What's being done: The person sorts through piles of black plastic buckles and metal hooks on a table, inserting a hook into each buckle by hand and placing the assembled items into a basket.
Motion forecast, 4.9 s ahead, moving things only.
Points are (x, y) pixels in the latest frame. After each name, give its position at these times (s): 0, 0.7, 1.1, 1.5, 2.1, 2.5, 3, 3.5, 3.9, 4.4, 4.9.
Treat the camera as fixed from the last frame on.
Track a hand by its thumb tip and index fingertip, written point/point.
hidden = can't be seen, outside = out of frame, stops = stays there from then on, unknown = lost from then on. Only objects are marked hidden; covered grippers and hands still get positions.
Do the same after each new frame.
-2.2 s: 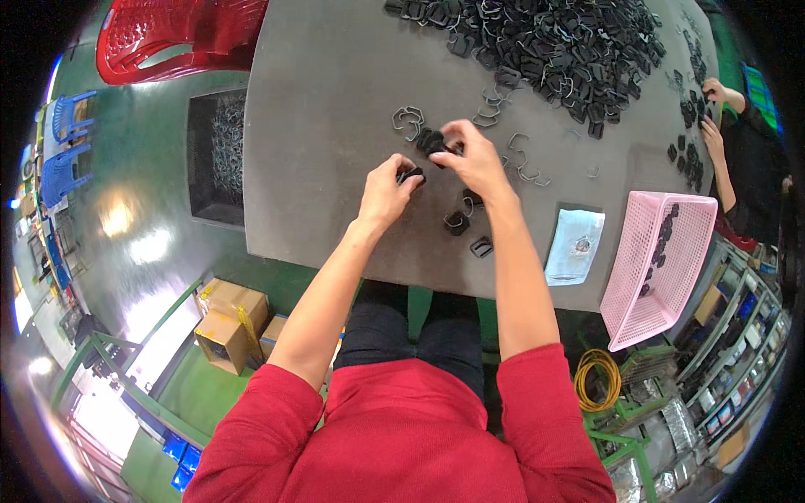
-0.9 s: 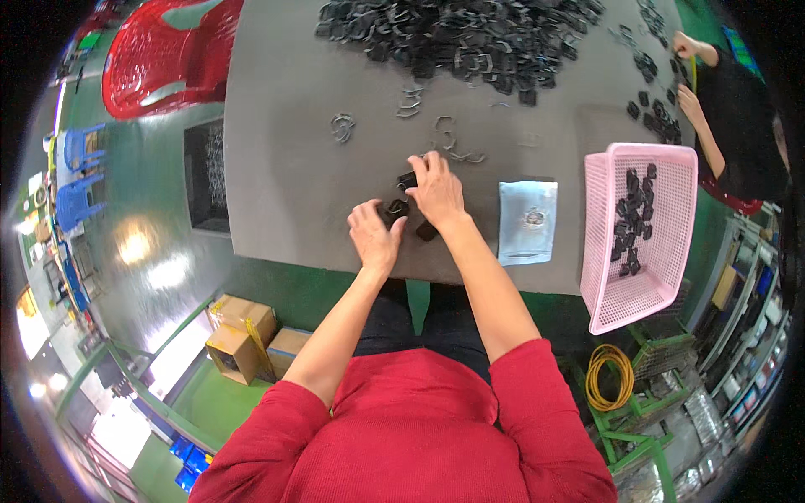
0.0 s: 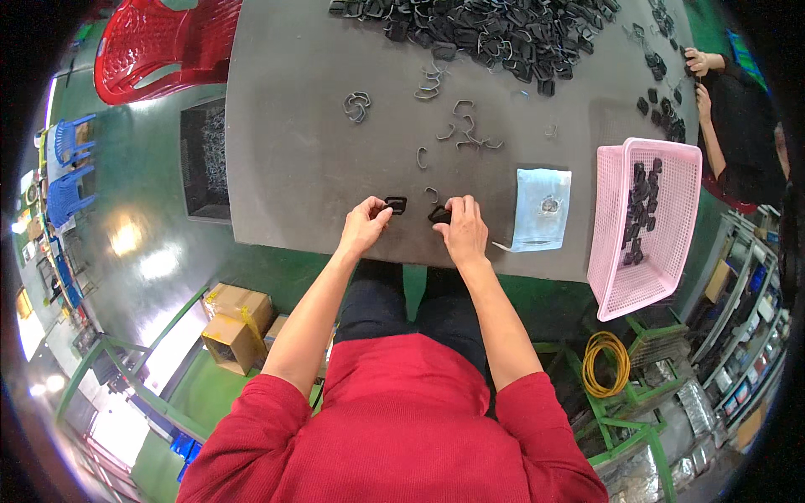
black plastic buckle: (439, 215) (653, 244) hidden hidden hidden hidden hidden hidden hidden hidden hidden
bunch of metal hooks: (463, 128) (463, 128) (383, 110) (347, 124) (258, 135) hidden hidden hidden hidden hidden hidden
batch of buckles and hooks: hidden hidden hidden hidden hidden hidden (468, 45) (470, 129) (469, 122) stops
handful of black buckles: hidden hidden hidden hidden hidden hidden hidden hidden hidden (500, 131) (498, 73)
left hand: (388, 210)/(385, 210) (548, 142)/(557, 119) (410, 96)/(402, 69) (470, 208)/(490, 187) (277, 122)/(265, 101) (238, 89)/(224, 72) (454, 40)/(447, 20) (428, 84)/(435, 82) (397, 101)/(396, 90) (473, 95)/(470, 79) (476, 78)/(453, 71)
right hand: (436, 226)/(449, 206) (650, 236)/(651, 234) (610, 240)/(616, 236) (620, 241)/(623, 238) (607, 203)/(614, 191) (544, 144)/(558, 135) (479, 54)/(501, 49) (516, 132)/(522, 121) (570, 132)/(569, 122) (499, 134)/(513, 116) (493, 78)/(512, 79)

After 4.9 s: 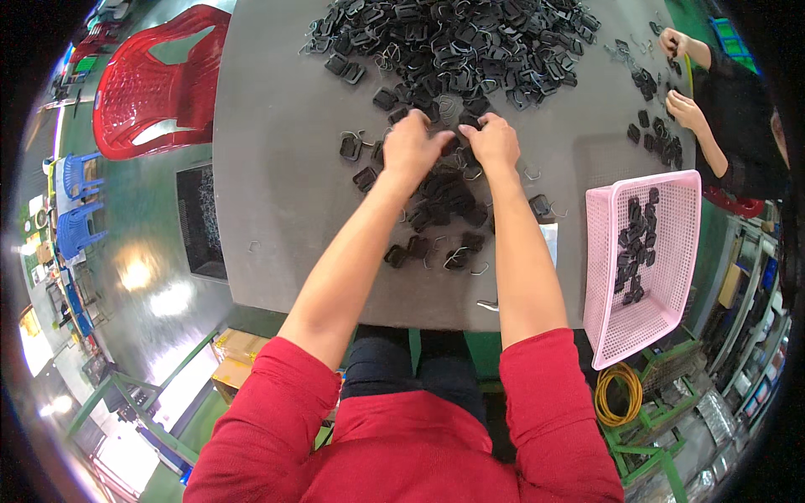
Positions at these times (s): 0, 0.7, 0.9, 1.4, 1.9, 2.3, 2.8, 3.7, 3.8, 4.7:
light blue face mask: (548, 249) (548, 249) (548, 249) (548, 249) (548, 249) (548, 249) (566, 286) stops
handful of black buckles: (472, 122) (508, 180) (538, 207) (553, 211) (539, 285) (649, 264) hidden hidden hidden hidden
handful of black buckles: hidden (400, 119) (404, 131) (498, 218) (503, 188) hidden hidden hidden hidden hidden
handful of black buckles: hidden hidden hidden hidden hidden hidden (526, 216) (509, 245) (501, 219) (483, 240)
handful of black buckles: hidden hidden hidden hidden hidden hidden hidden (415, 210) (423, 214) (397, 214)
left hand: (447, 133)/(424, 127) (412, 126)/(394, 107) (413, 132)/(414, 122) (494, 217)/(496, 199) (505, 189)/(504, 176) (610, 226)/(599, 189) (541, 303)/(535, 288) (427, 208)/(408, 202) (434, 218)/(417, 207) (409, 209)/(408, 203)
right hand: (466, 129)/(488, 126) (486, 174)/(494, 179) (540, 191)/(539, 185) (540, 217)/(554, 214) (530, 283)/(541, 274) (644, 262)/(658, 254) (534, 223)/(542, 213) (497, 224)/(493, 224) (487, 204)/(488, 204) (480, 245)/(487, 237)

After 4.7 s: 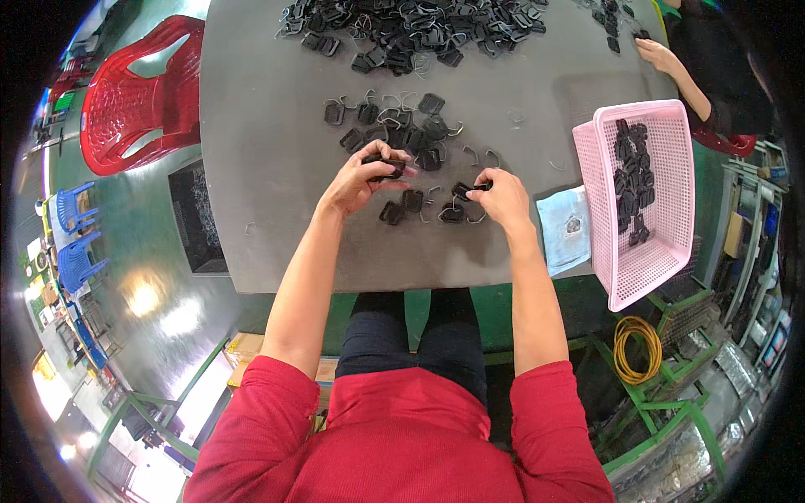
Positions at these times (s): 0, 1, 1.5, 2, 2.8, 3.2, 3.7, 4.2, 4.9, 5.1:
handful of black buckles: (475, 190) (643, 231) hidden hidden hidden hidden hidden hidden hidden hidden
handful of black buckles: (384, 169) (553, 158) hidden hidden hidden hidden hidden hidden hidden hidden
handful of black buckles: hidden hidden hidden (381, 212) (371, 215) (359, 140) (305, 155) (331, 133) (369, 131) (340, 145)
handful of black buckles: hidden hidden hidden (482, 190) (386, 133) (415, 120) (368, 123) (464, 130) (473, 143) (427, 142)
left hand: (395, 162)/(393, 156) (559, 167)/(551, 153) (465, 192)/(460, 178) (392, 214)/(380, 200) (376, 197)/(375, 203) (361, 136)/(347, 131) (306, 129)/(316, 123) (338, 120)/(340, 124) (386, 135)/(383, 133) (347, 125)/(360, 120)
right hand: (473, 195)/(479, 186) (635, 211)/(633, 210) (547, 206)/(559, 196) (478, 196)/(488, 184) (384, 138)/(397, 125) (394, 112)/(400, 115) (366, 129)/(382, 116) (461, 107)/(458, 102) (460, 120)/(461, 117) (421, 145)/(438, 137)

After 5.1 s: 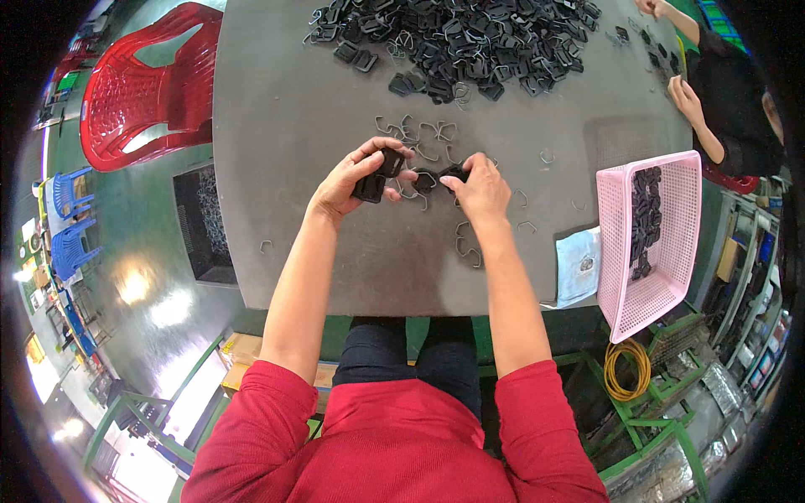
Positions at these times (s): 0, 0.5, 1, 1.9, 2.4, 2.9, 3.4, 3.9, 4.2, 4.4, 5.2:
batch of buckles and hooks: (443, 180) (443, 180) (471, 182) hidden hidden hidden hidden hidden hidden hidden hidden
handful of black buckles: (377, 176) (428, 176) (400, 195) (533, 195) (658, 235) hidden hidden hidden hidden hidden hidden
handful of black buckles: (458, 174) (516, 190) (493, 174) (580, 208) (638, 268) hidden hidden hidden hidden hidden hidden
bunch of metal hooks: (418, 133) (418, 133) (418, 133) (418, 133) (418, 133) (421, 152) (403, 190) (382, 191) (359, 195) (361, 200) (231, 227)
left hand: (387, 157)/(398, 151) (435, 183)/(414, 172) (422, 170)/(413, 178) (546, 211)/(530, 199) (646, 236)/(656, 218) (514, 126)/(497, 94) (456, 221)/(450, 190) (430, 138)/(413, 110) (442, 213)/(439, 181) (491, 252)/(505, 229) (224, 215)/(207, 204)
right hand: (451, 177)/(468, 170) (512, 172)/(511, 168) (479, 176)/(490, 172) (574, 210)/(576, 206) (634, 257)/(638, 256) (624, 268)/(629, 262) (617, 264)/(617, 260) (621, 263)/(621, 259) (623, 262)/(623, 257) (626, 260)/(627, 255) (636, 205)/(640, 199)

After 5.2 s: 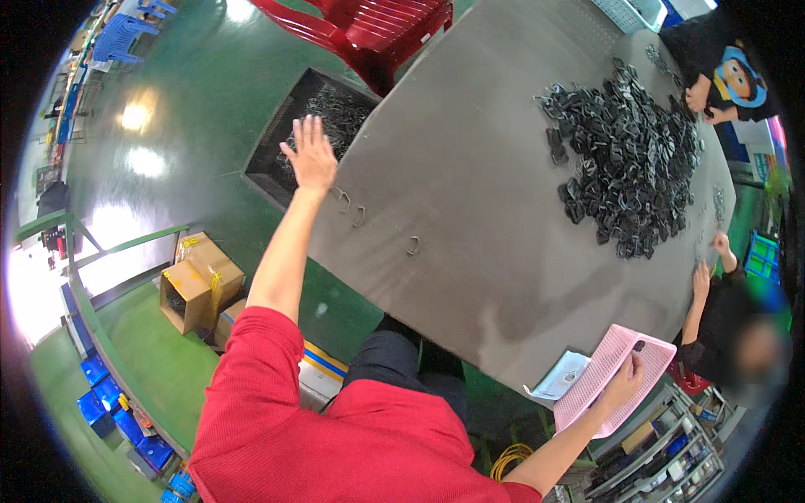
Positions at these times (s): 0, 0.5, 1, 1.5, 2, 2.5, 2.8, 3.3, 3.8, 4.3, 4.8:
batch of buckles and hooks: hidden hidden (559, 203) (563, 211) (538, 255) (540, 256) (537, 268) stops
handful of black buckles: hidden hidden hidden hidden hidden hidden hidden hidden (564, 232) (560, 260) hidden
handful of black buckles: hidden hidden hidden hidden hidden hidden hidden hidden (569, 278) (576, 293) (582, 307)
left hand: (335, 143)/(329, 120) (349, 199)/(358, 170) (546, 92)/(548, 73) (582, 195)/(585, 176) (550, 234)/(558, 225) (558, 296)/(581, 281) (575, 278)/(585, 268) (577, 244)/(582, 223) (564, 244)/(573, 234) (563, 260)/(569, 246) (558, 191)/(542, 186)
right hand: (629, 357)/(632, 354) (598, 295)/(603, 289) (593, 234)/(603, 242) (565, 214)/(585, 204) (572, 297)/(584, 291) (579, 325)/(577, 320) (573, 330)/(573, 326) (583, 287)/(586, 285) (567, 279)/(581, 271) (561, 290)/(567, 294) (578, 302)/(583, 301)

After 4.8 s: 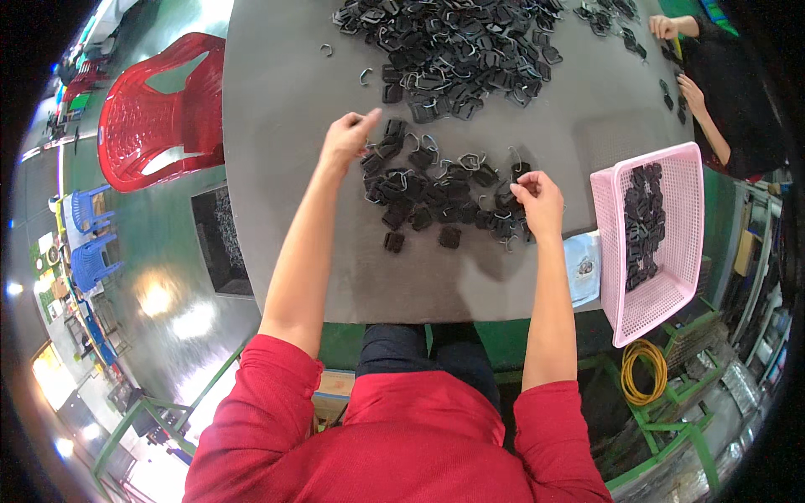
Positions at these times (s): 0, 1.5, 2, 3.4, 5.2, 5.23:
handful of black buckles: hidden (354, 156) (343, 173) (370, 174) (643, 236) (653, 240)
handful of black buckles: (526, 187) (395, 145) (449, 192) (494, 238) (650, 267) (653, 268)
left hand: (378, 115)/(371, 123) (369, 156)/(356, 151) (370, 175)/(360, 165) (378, 183)/(371, 178) (637, 239)/(630, 221) (646, 244)/(641, 226)
right hand: (516, 186)/(521, 180) (395, 147)/(408, 140) (441, 194)/(453, 185) (488, 222)/(485, 209) (638, 256)/(642, 251) (642, 258)/(646, 253)

